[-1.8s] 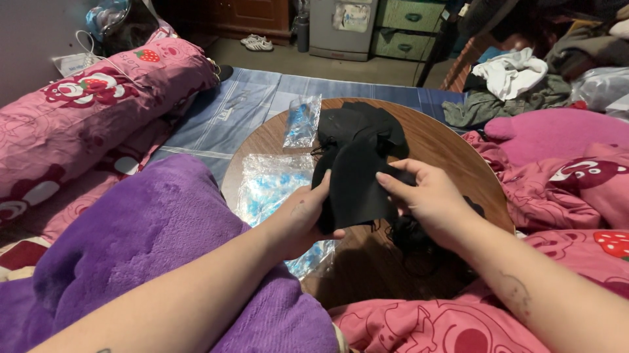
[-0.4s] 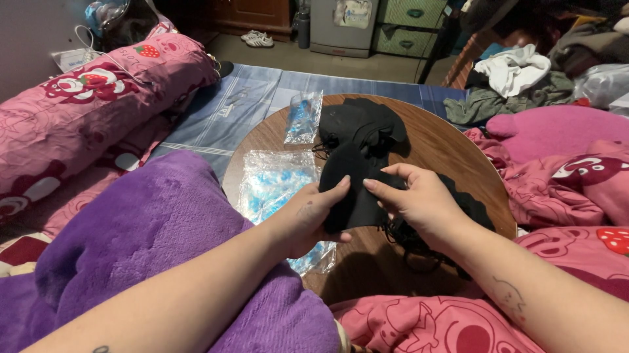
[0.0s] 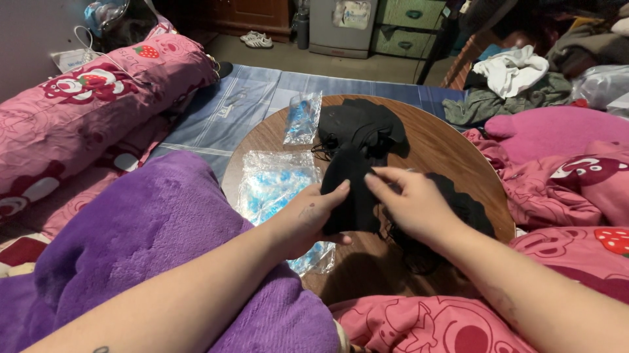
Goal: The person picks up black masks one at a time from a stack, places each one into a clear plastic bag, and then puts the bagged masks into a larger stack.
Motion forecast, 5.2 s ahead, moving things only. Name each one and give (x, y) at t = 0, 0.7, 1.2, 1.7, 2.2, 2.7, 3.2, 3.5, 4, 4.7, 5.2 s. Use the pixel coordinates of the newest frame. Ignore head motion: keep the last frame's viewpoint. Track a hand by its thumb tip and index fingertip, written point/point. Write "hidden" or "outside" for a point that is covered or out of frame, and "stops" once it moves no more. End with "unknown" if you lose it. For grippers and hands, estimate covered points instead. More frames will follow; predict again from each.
stack of black masks: (350, 191) (340, 181) (336, 183) (335, 185) (335, 186) (331, 190) (337, 194) (342, 191) (350, 197) (337, 184) (338, 193)
black mask: hidden hidden (422, 198) (424, 192) (398, 180) (359, 180) (352, 183) (351, 185) hidden hidden hidden
left hand: (357, 176)/(361, 200) (336, 170)/(343, 190) (334, 171)/(338, 191) (332, 173)/(337, 192) (328, 166)/(338, 195) (323, 155)/(356, 186) (321, 141)/(357, 173) (349, 168)/(357, 189) (362, 187)/(358, 209) (321, 162)/(335, 187) (326, 173)/(336, 197)
right hand: (370, 176)/(367, 172) (389, 197)/(395, 185) (432, 201)/(451, 186) (431, 205)/(453, 187) (417, 165)/(421, 153) (378, 174)/(380, 170) (369, 180)/(371, 177) (367, 183)/(369, 181) (366, 181)/(370, 157) (384, 204)/(381, 189) (435, 203)/(452, 191)

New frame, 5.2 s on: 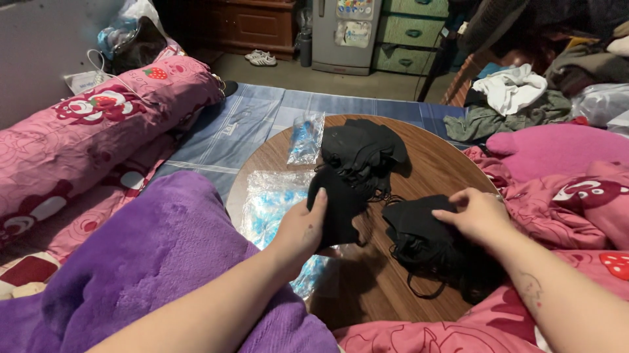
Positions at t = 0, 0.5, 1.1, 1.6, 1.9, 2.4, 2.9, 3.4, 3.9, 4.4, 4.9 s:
stack of black masks: (338, 205) (341, 208) (340, 210) (336, 208) (333, 214) (342, 219) (348, 218) (357, 220) (350, 209) (331, 197) (336, 199)
black mask: (423, 220) (424, 216) (425, 206) (396, 188) (361, 211) (356, 211) (357, 214) hidden hidden hidden hidden
black mask: hidden hidden hidden hidden hidden hidden hidden hidden hidden (408, 211) (422, 211)
left hand: (326, 185)/(336, 209) (334, 188)/(342, 209) (336, 192)/(341, 211) (330, 188)/(339, 212) (343, 179)/(360, 212) (321, 167)/(358, 197) (360, 194)/(370, 217) (368, 205)/(364, 229) (350, 185)/(354, 210) (324, 174)/(335, 198) (327, 176)/(336, 201)
right hand: (436, 215)/(452, 202) (434, 218)/(454, 207) (432, 205)/(448, 201) (401, 182)/(404, 175) (371, 202)/(370, 198) (369, 204)/(369, 202) (365, 206)/(366, 205) (367, 196)/(370, 164) (372, 222)/(371, 183) (412, 208)/(424, 197) (433, 218)/(453, 206)

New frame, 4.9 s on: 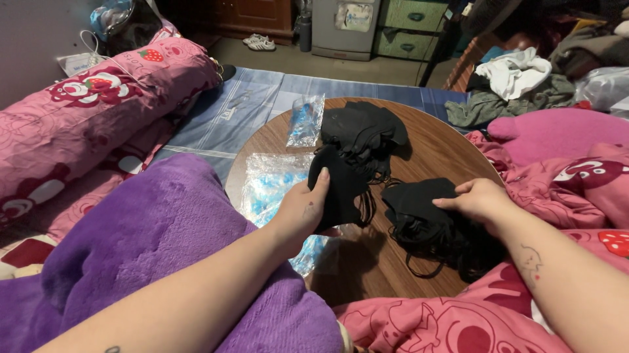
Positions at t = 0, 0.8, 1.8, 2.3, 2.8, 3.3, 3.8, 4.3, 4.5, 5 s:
stack of black masks: (337, 188) (337, 188) (335, 192) (339, 198) (346, 198) (352, 199) (356, 216) (344, 189) (347, 191) (340, 190)
black mask: (423, 201) (427, 197) (379, 170) (359, 193) (356, 194) hidden hidden hidden hidden hidden
left hand: (329, 165)/(337, 190) (329, 166)/(337, 189) (331, 162)/(344, 191) (318, 150)/(356, 183) (355, 167)/(366, 192) (363, 179)/(363, 203) (368, 197)/(361, 222) (331, 163)/(346, 191) (338, 165)/(347, 194) (332, 165)/(340, 194)
right hand: (434, 207)/(454, 196) (433, 206)/(456, 193) (387, 172)/(393, 163) (367, 193)/(372, 187) (362, 197)/(368, 189) (366, 175)/(378, 160) (365, 184)/(354, 170) (392, 197)/(389, 187) (392, 205)/(394, 194) (436, 206)/(454, 195)

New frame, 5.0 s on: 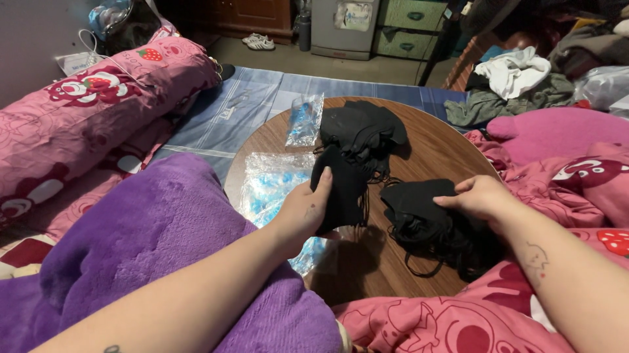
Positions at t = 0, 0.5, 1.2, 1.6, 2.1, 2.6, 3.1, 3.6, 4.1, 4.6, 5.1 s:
stack of black masks: (340, 189) (340, 188) (340, 189) (340, 189) (337, 189) (331, 196) (339, 197) (351, 191) (356, 203) (348, 194) (330, 184)
black mask: (423, 201) (422, 200) (425, 197) (427, 194) (407, 166) (361, 187) (356, 188) hidden hidden hidden hidden
left hand: (332, 164)/(340, 193) (333, 164)/(341, 194) (333, 164)/(342, 194) (333, 165)/(340, 193) (332, 164)/(339, 193) (340, 152)/(360, 195) (317, 144)/(354, 172) (357, 172)/(362, 194) (368, 192)/(360, 215) (348, 172)/(351, 204) (324, 160)/(335, 190)
right hand: (436, 205)/(454, 194) (435, 207)/(456, 194) (438, 207)/(456, 194) (439, 196)/(453, 190) (426, 153)/(431, 144) (370, 180)/(376, 171) (368, 179)/(374, 174) (367, 174)/(379, 167) (377, 161)/(372, 136) (370, 201)/(372, 158) (415, 191)/(434, 179)

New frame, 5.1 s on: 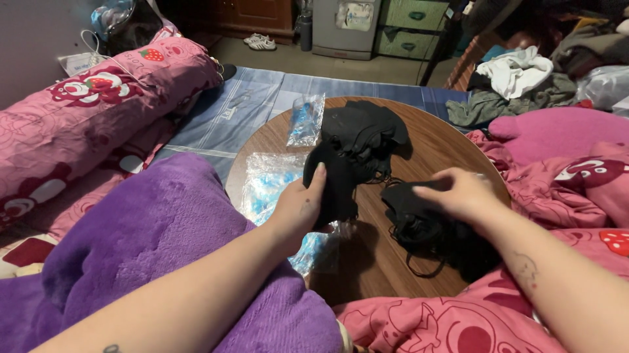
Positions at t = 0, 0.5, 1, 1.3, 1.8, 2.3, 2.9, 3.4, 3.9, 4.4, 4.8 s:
stack of black masks: (331, 183) (339, 187) (340, 187) (339, 189) (336, 190) (335, 191) (346, 197) (354, 196) (356, 206) (347, 191) (332, 183)
black mask: (411, 199) (421, 198) (424, 190) (417, 181) (395, 169) (364, 190) (358, 194) hidden hidden hidden hidden
left hand: (324, 159)/(335, 189) (332, 164)/(339, 191) (332, 164)/(339, 192) (333, 164)/(339, 192) (333, 164)/(338, 192) (343, 157)/(356, 194) (357, 165)/(364, 202) (363, 178)/(364, 204) (371, 194)/(362, 217) (344, 169)/(345, 200) (329, 160)/(335, 188)
right hand: (416, 191)/(435, 179) (421, 207)/(455, 184) (427, 199)/(449, 173) (434, 172)/(436, 165) (415, 153)/(418, 150) (380, 175)/(384, 172) (372, 180)/(377, 181) (371, 178)/(378, 177) (372, 174)/(371, 138) (375, 204)/(373, 156) (401, 194)/(412, 172)

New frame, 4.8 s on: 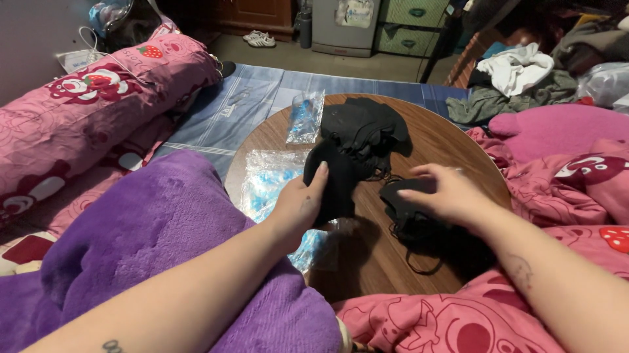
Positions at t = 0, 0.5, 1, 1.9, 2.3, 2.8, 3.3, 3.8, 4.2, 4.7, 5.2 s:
stack of black masks: (332, 181) (341, 185) (342, 187) (337, 190) (336, 189) (340, 197) (342, 196) (348, 198) stops
black mask: (406, 196) (416, 196) (416, 191) (403, 173) (377, 186) (362, 196) (360, 195) (356, 195) hidden hidden hidden
left hand: (329, 158)/(335, 186) (337, 164)/(342, 192) (341, 165)/(342, 194) (338, 165)/(339, 193) (343, 166)/(348, 195) (345, 162)/(353, 197) (352, 164)/(357, 201) (373, 177)/(365, 203) (370, 184)/(364, 206) (371, 197)/(357, 215) (359, 185)/(351, 214)
right hand: (401, 192)/(413, 170) (417, 202)/(448, 176) (421, 203)/(447, 173) (420, 155)/(426, 143) (398, 166)/(398, 154) (379, 176)/(384, 175) (374, 176)/(380, 176) (369, 176)/(374, 178) (364, 175)/(371, 180) (356, 178)/(370, 144) (356, 201)/(358, 151)

